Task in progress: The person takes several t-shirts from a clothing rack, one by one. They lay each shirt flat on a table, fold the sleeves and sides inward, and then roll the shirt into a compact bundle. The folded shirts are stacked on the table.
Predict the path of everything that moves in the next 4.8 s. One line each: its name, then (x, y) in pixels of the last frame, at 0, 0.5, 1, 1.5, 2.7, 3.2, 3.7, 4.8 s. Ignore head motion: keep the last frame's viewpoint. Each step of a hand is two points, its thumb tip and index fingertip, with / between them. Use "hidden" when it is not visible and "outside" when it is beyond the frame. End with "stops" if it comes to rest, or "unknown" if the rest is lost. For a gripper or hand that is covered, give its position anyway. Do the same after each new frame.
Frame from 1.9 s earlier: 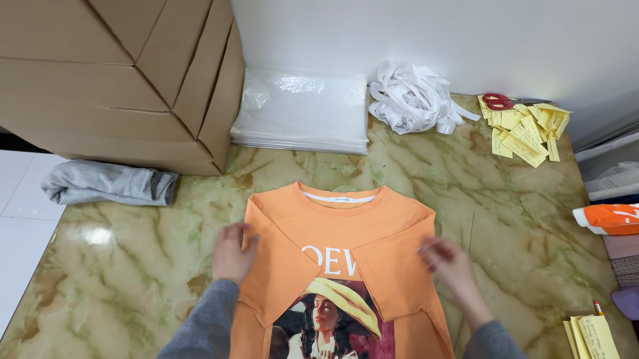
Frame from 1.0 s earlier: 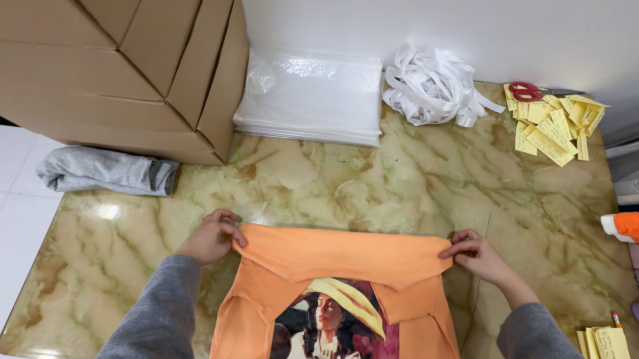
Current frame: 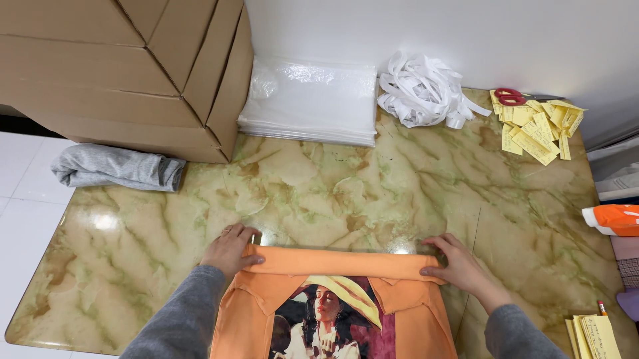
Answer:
orange printed shirt: (337, 301) (335, 316) (336, 318) (336, 343) (340, 327) (347, 324) (346, 334) (346, 316)
left hand: (262, 260)/(257, 239) (255, 307)/(243, 291) (249, 295)/(250, 276) (248, 341)/(235, 327) (250, 301)/(250, 280) (248, 302)/(249, 285) (259, 323)/(255, 280) (271, 330)/(260, 318)
right hand: (422, 272)/(422, 246) (424, 315)/(429, 306) (418, 300)/(423, 287) (424, 356)/(430, 342) (427, 309)/(434, 298) (436, 300)/(436, 288) (428, 323)/(427, 293) (440, 316)/(438, 299)

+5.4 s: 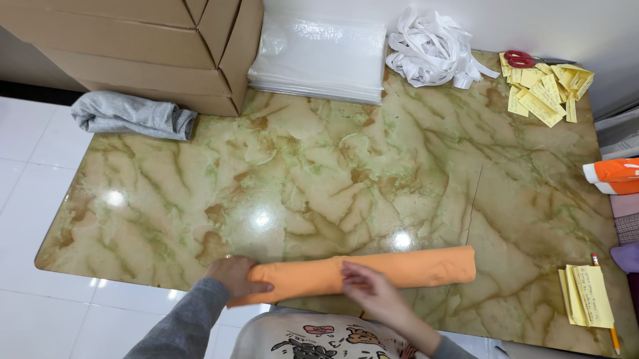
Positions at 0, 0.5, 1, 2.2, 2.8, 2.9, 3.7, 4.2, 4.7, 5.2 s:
orange printed shirt: (351, 273) (411, 265) (440, 263) (286, 209) (136, 164) (138, 152) (147, 137) stops
left hand: (272, 288)/(251, 276) (417, 297)/(417, 274) (415, 274)/(444, 238) (264, 227)/(279, 203) (107, 180)/(120, 153) (109, 166)/(125, 139) (220, 181)/(231, 164) (442, 342)/(456, 337) outside outside
right hand: (345, 289)/(342, 265) (379, 255)/(372, 251) (395, 262)/(394, 253) (333, 208)/(339, 208) (182, 167)/(189, 175) (183, 157)/(191, 166) (326, 216)/(327, 211) outside outside outside

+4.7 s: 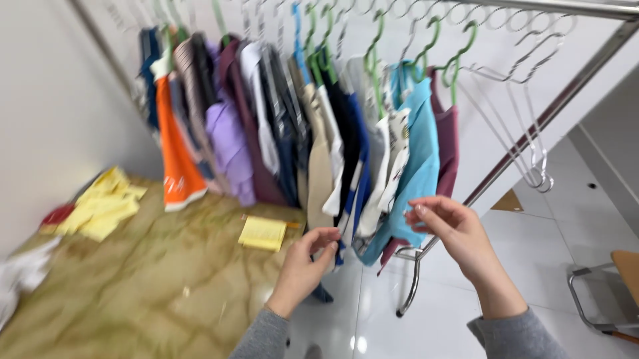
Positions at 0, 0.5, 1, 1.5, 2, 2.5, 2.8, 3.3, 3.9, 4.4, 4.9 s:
dark pink t-shirt: (445, 155) (445, 155) (456, 173) (439, 178) (422, 204) (427, 202) (420, 225) (376, 357) outside outside outside
green plastic hanger: (454, 74) (454, 74) (478, 76) (480, 133) (516, 96) (499, 85) (499, 85) hidden hidden hidden hidden
left hand: (332, 245)/(339, 234) (419, 128)/(422, 108) (483, 110)/(467, 125) (499, 187)/(475, 188) (446, 154)/(441, 161) (440, 155)/(445, 157) (427, 190)/(427, 176) outside/(370, 351) outside outside outside
right hand: (419, 208)/(408, 205) (450, 96)/(463, 96) (474, 97)/(471, 93) (464, 113)/(472, 115) (517, 90)/(520, 91) (501, 111)/(518, 88) (447, 197)/(452, 192) (417, 326)/(411, 358) outside outside (353, 295)/(339, 300)

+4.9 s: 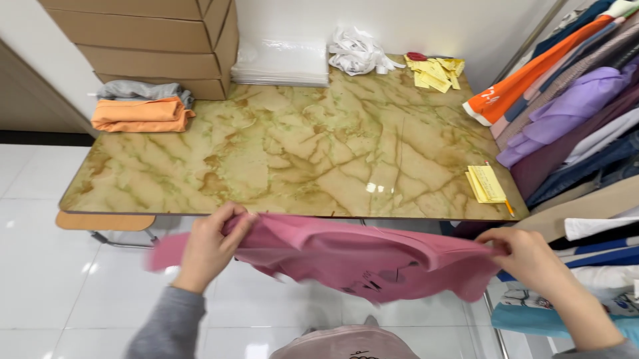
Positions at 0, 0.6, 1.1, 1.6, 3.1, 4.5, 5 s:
dark pink t-shirt: (354, 259) (326, 220) (332, 138) (324, 149) (328, 161) stops
left hand: (252, 218)/(243, 226) (142, 194)/(157, 179) (219, 74)/(210, 81) (246, 99)/(240, 107) (283, 99)/(277, 98) (258, 125)/(240, 116) (282, 142)/(279, 131)
right hand: (493, 257)/(477, 247) (509, 197)/(503, 180) (455, 88)/(457, 86) (388, 108)/(393, 115) (441, 147)/(449, 156) (391, 122)/(406, 121) (384, 125)/(393, 126)

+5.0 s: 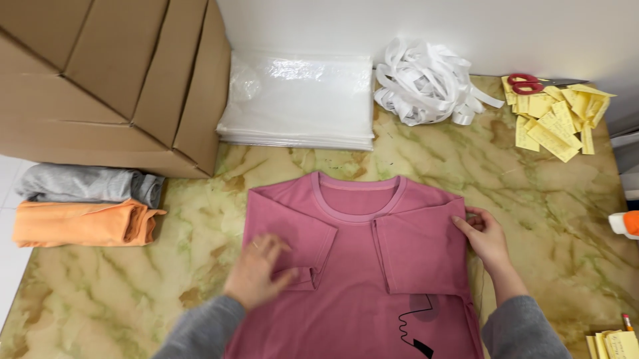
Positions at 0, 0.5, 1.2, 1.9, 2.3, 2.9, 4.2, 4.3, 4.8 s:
dark pink t-shirt: (354, 277) (356, 280) (352, 280) (352, 307) (351, 325) (351, 333) (347, 354) stops
left hand: (293, 273)/(289, 251) (263, 238)/(249, 222) (255, 207)/(260, 197) (252, 252)/(262, 246) (264, 312)/(257, 292) (259, 290)/(260, 270) (239, 346)/(236, 325) (244, 343)/(236, 331) (233, 319)/(237, 301)
right hand: (452, 218)/(465, 211) (454, 212)/(468, 208) (465, 213)/(466, 201) (458, 252)/(445, 247) (463, 297)/(465, 297) (440, 291)/(448, 277) (453, 354)/(454, 338) (452, 354)/(452, 344) (462, 322)/(460, 310)

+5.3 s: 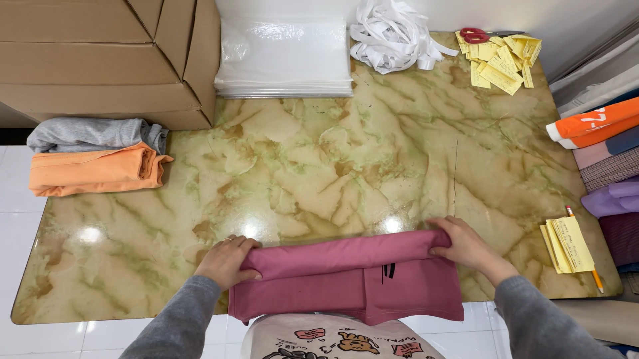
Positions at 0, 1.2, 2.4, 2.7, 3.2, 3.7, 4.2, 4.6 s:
dark pink t-shirt: (345, 274) (337, 258) (332, 250) (394, 235) (397, 234) (294, 224) (91, 227) (92, 209)
left hand: (258, 276)/(256, 250) (256, 269)/(252, 248) (241, 274)/(235, 268) (396, 252)/(394, 222) (372, 273)/(382, 225) (251, 242)/(275, 219) (38, 252)/(35, 218) (45, 231)/(35, 195)
right hand: (430, 252)/(428, 224) (423, 254)/(427, 239) (331, 259)/(337, 239) (360, 241)/(346, 237) (375, 257)/(368, 261) (315, 220)/(337, 200) (116, 226)/(149, 214) (134, 207)/(160, 200)

